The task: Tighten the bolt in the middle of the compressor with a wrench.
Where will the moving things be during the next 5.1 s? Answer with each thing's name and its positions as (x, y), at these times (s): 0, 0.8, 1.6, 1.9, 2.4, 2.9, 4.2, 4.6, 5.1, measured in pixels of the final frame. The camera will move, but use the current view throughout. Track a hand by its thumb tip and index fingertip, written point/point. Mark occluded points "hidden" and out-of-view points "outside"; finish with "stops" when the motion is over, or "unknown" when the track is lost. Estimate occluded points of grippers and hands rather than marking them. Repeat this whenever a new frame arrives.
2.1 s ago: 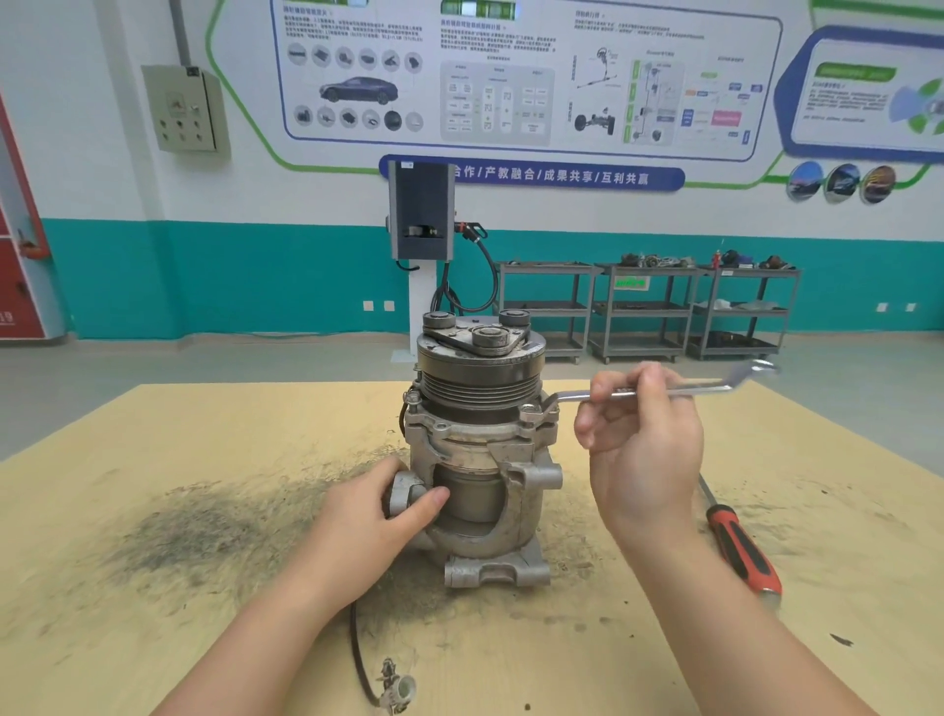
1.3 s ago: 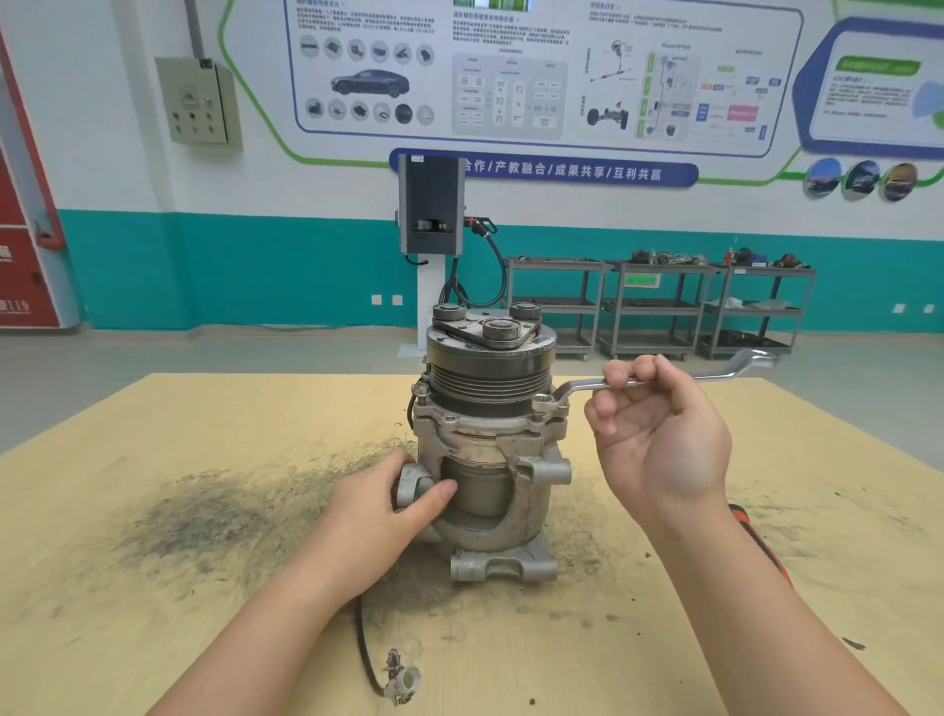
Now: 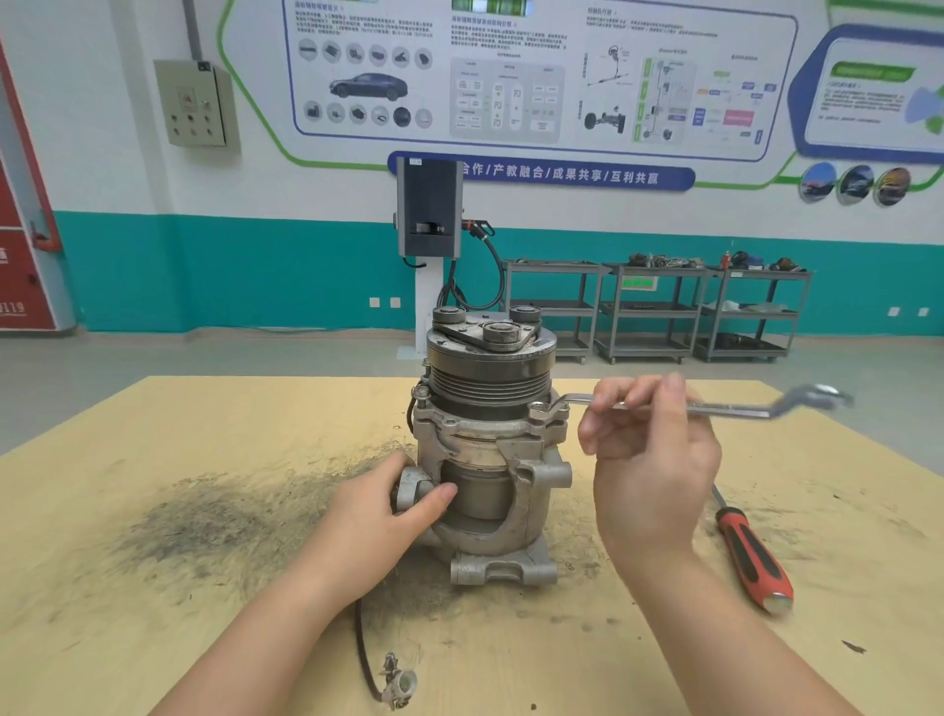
silver offset ring wrench: (686, 407) (642, 394) (658, 384) (658, 388) (507, 497) (659, 387) (596, 499) (669, 388) (541, 503)
right hand: (661, 373)/(622, 406) (632, 378)/(635, 393) (646, 360)/(635, 384) (638, 367)/(637, 389) (500, 432)/(494, 436) (630, 367)/(630, 386) (547, 419)/(516, 439) (631, 367)/(628, 391) (514, 435)/(498, 446)

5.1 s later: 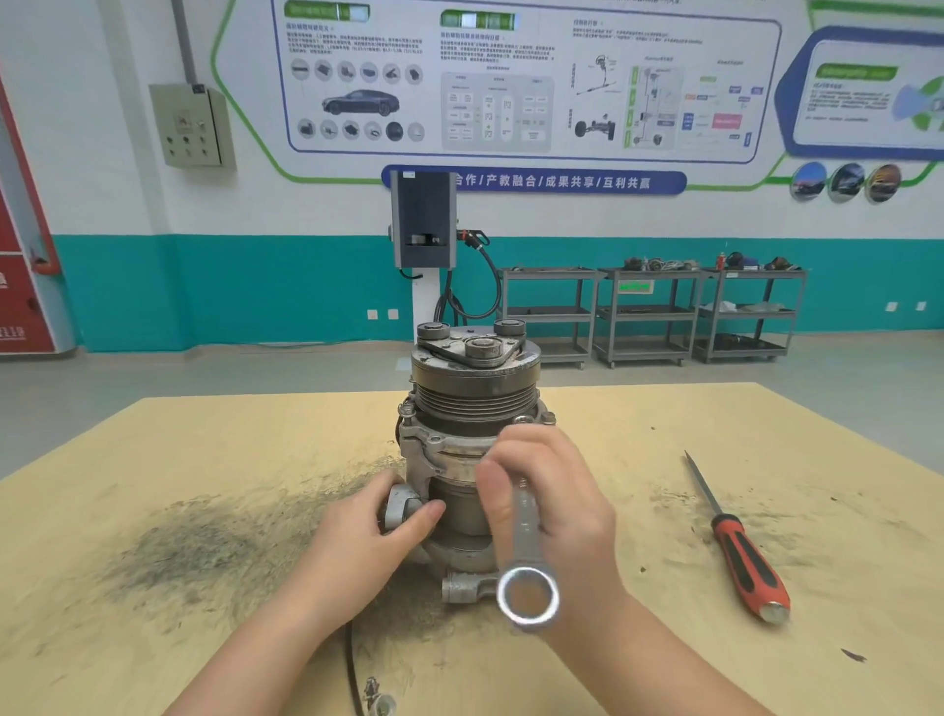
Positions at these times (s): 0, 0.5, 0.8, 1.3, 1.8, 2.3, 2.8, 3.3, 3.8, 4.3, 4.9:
silver offset ring wrench: (525, 520) (642, 398) (658, 461) (665, 399) (564, 511) (645, 396) (579, 505) (640, 400) (696, 456) (638, 405) (689, 420)
left hand: (440, 503)/(420, 507) (439, 499)/(412, 510) (438, 500)/(408, 510) (436, 499)/(403, 516) (439, 501)/(410, 515) (439, 502)/(415, 511) (437, 500)/(406, 516) (437, 498)/(405, 515) (438, 498)/(415, 510) (435, 501)/(409, 517) (437, 499)/(412, 508)
right hand: (495, 453)/(483, 463) (618, 375)/(615, 400) (607, 409)/(559, 443) (639, 364)/(609, 404) (520, 444)/(499, 464) (626, 365)/(613, 402) (524, 439)/(495, 459) (619, 372)/(617, 405) (617, 401)/(589, 432) (620, 377)/(621, 406) (623, 377)/(610, 425)

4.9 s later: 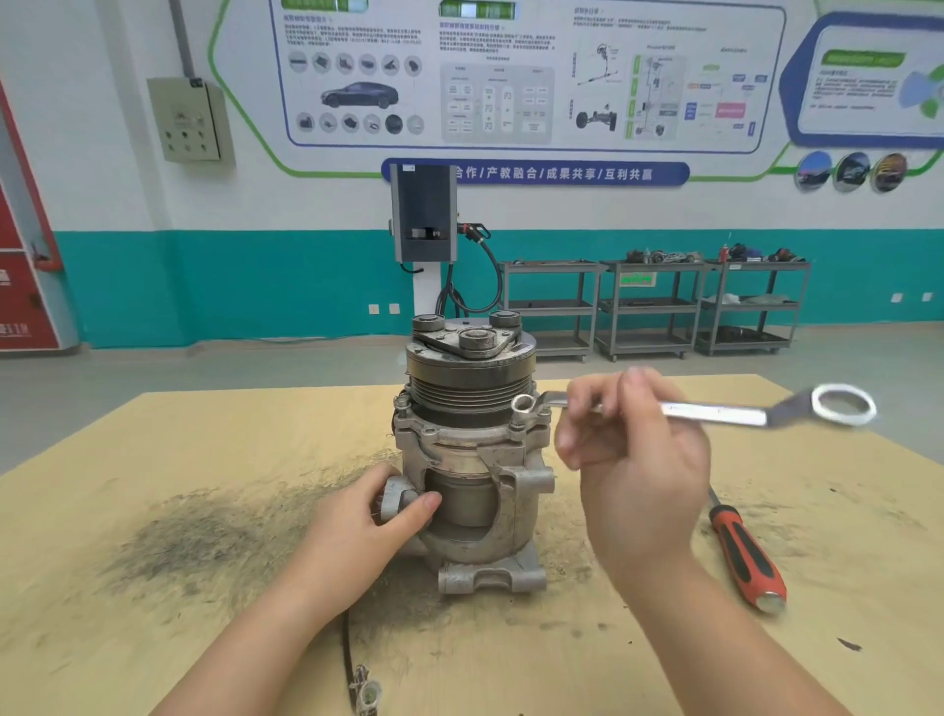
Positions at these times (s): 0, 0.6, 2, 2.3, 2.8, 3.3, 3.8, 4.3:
silver offset ring wrench: (681, 410) (646, 379) (667, 388) (625, 396) (524, 544) (630, 395) (693, 410) (658, 424)
right hand: (616, 367)/(601, 416) (616, 366)/(630, 351) (669, 359)/(629, 380) (631, 376)/(611, 387) (492, 475)/(488, 471) (639, 372)/(611, 389) (676, 378)/(624, 390) (637, 388)/(597, 410)

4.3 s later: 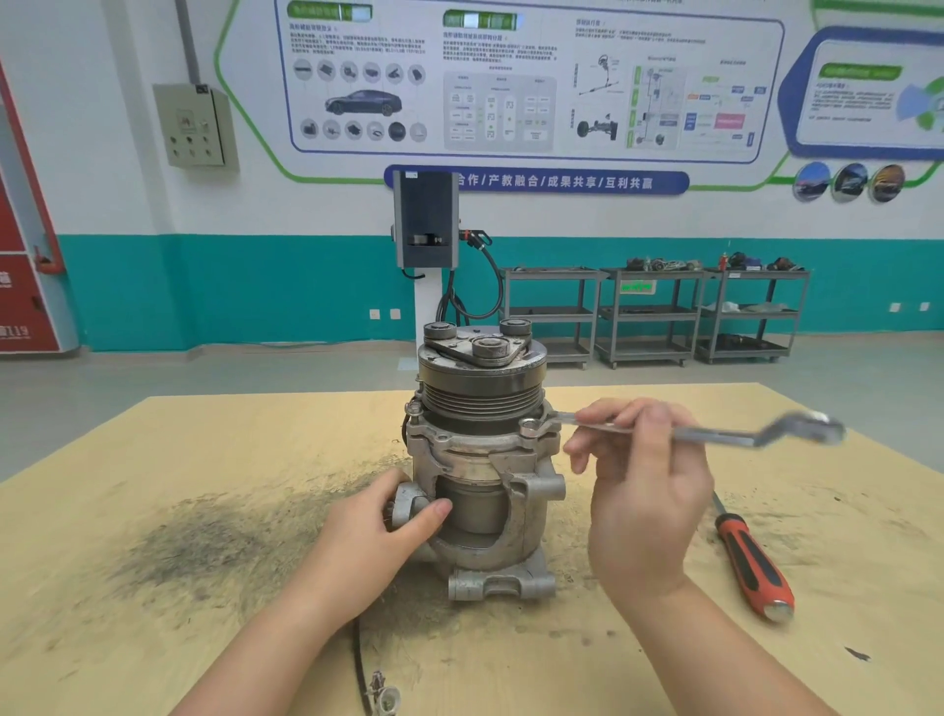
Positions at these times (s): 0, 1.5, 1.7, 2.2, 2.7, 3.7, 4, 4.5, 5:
silver offset ring wrench: (671, 433) (622, 404) (627, 394) (553, 505) (635, 396) (656, 400) (646, 405) (700, 400) (672, 417)
right hand: (649, 397)/(611, 418) (627, 378)/(609, 395) (629, 370)/(614, 388) (519, 451)/(504, 447) (632, 370)/(605, 392) (634, 381)/(626, 381) (634, 380)/(618, 387) (651, 372)/(663, 354) (635, 381)/(641, 384)

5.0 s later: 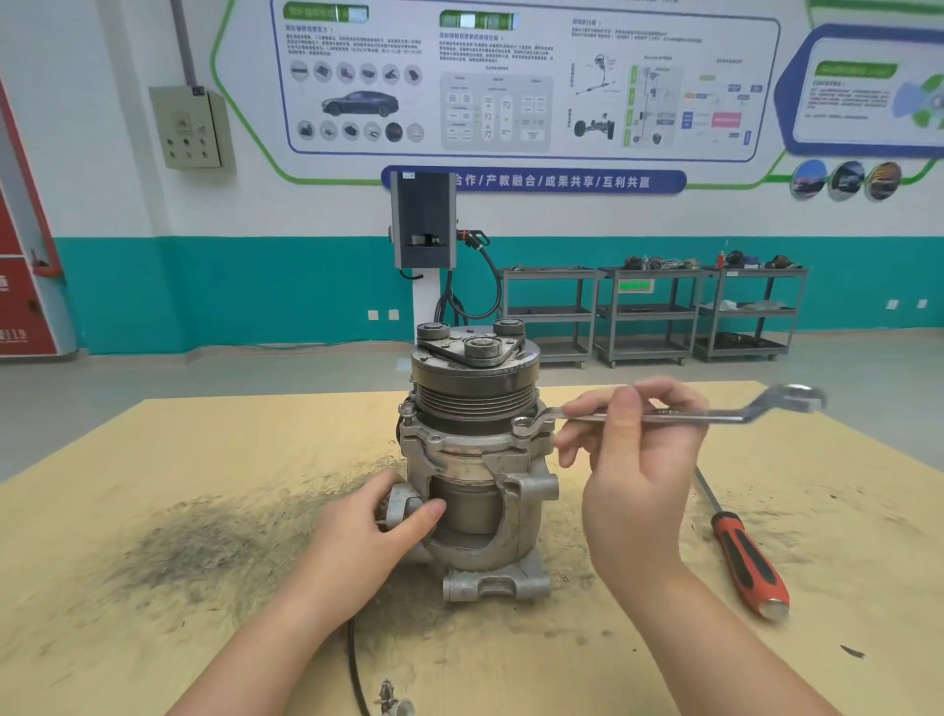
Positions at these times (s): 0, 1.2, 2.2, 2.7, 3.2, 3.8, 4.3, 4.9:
silver offset ring wrench: (664, 416) (832, 420) (556, 486) (544, 326) (520, 355) (540, 346) (520, 356) (447, 394)
grey metal compressor with pulley: (475, 461) (486, 484) (437, 462) (390, 441) (387, 437) (389, 447) (385, 442) (378, 439)
left hand: (439, 499)/(424, 504) (547, 514)/(457, 541) (452, 443)/(366, 393) (384, 421)/(337, 369) (379, 434)/(334, 370) (356, 467)/(297, 394) (351, 464)/(301, 389) (391, 455)/(328, 383)
right hand: (627, 381)/(632, 384) (787, 389)/(769, 401) (525, 460)/(533, 431) (535, 310)/(534, 310) (510, 343)/(515, 337) (500, 322)/(484, 330) (508, 344)/(508, 333) (403, 373)/(392, 372)

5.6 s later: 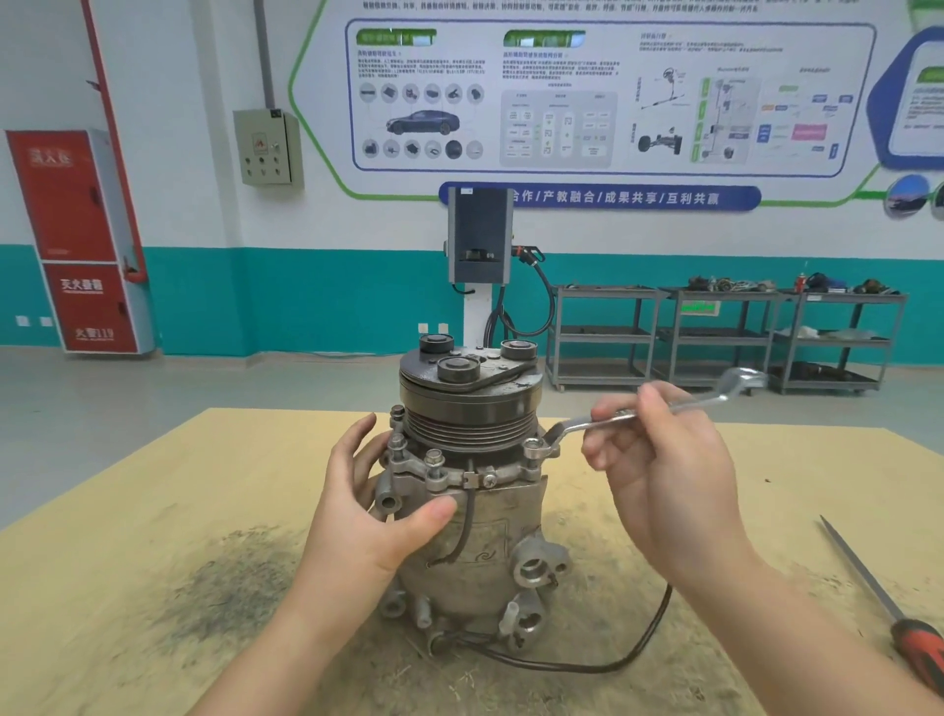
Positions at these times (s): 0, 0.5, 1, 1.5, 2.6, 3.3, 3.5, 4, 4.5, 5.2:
silver offset ring wrench: (646, 410) (689, 450) (659, 421) (707, 395) (678, 403) (584, 523) (714, 382) (659, 412) (729, 425) (564, 556)
left hand: (468, 506)/(381, 410) (474, 542)/(354, 416) (454, 512)/(417, 441) (490, 555)/(415, 444) (462, 531)/(407, 440) (454, 515)/(414, 443) (451, 517)/(413, 441) (452, 517)/(405, 444) (449, 514)/(405, 442) (448, 520)/(411, 448)
right hand: (640, 381)/(633, 385) (605, 412)/(579, 423) (653, 391)/(637, 400) (670, 368)/(650, 371) (634, 394)/(663, 354) (530, 468)/(524, 459) (675, 355)/(662, 365) (644, 383)/(630, 390) (658, 387)/(620, 408) (524, 493)/(523, 477)

